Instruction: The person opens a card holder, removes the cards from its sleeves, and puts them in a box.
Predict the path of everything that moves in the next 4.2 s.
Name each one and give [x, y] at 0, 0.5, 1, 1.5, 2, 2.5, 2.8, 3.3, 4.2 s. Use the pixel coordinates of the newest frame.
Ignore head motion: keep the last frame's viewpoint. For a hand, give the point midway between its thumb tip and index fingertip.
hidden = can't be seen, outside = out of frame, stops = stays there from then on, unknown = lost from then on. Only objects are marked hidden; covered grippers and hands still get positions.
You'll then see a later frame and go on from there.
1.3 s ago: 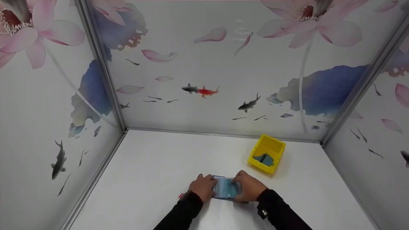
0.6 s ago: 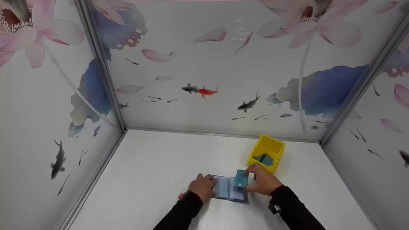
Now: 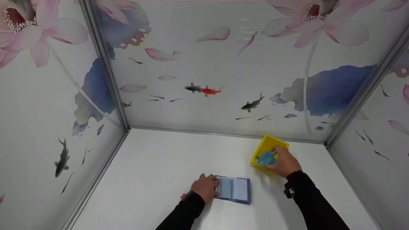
right hand: [269, 160] [271, 157] [272, 157] [267, 158] [236, 175] [224, 186] [223, 185] [226, 182] [236, 186]

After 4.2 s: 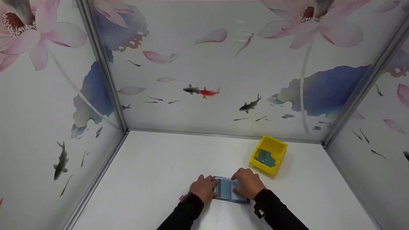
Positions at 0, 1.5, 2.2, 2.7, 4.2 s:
teal card with dark stripe: [225, 188] [224, 189] [230, 189] [236, 187] [266, 154]
right hand: [235, 186] [227, 190] [234, 194] [240, 190] [270, 157]

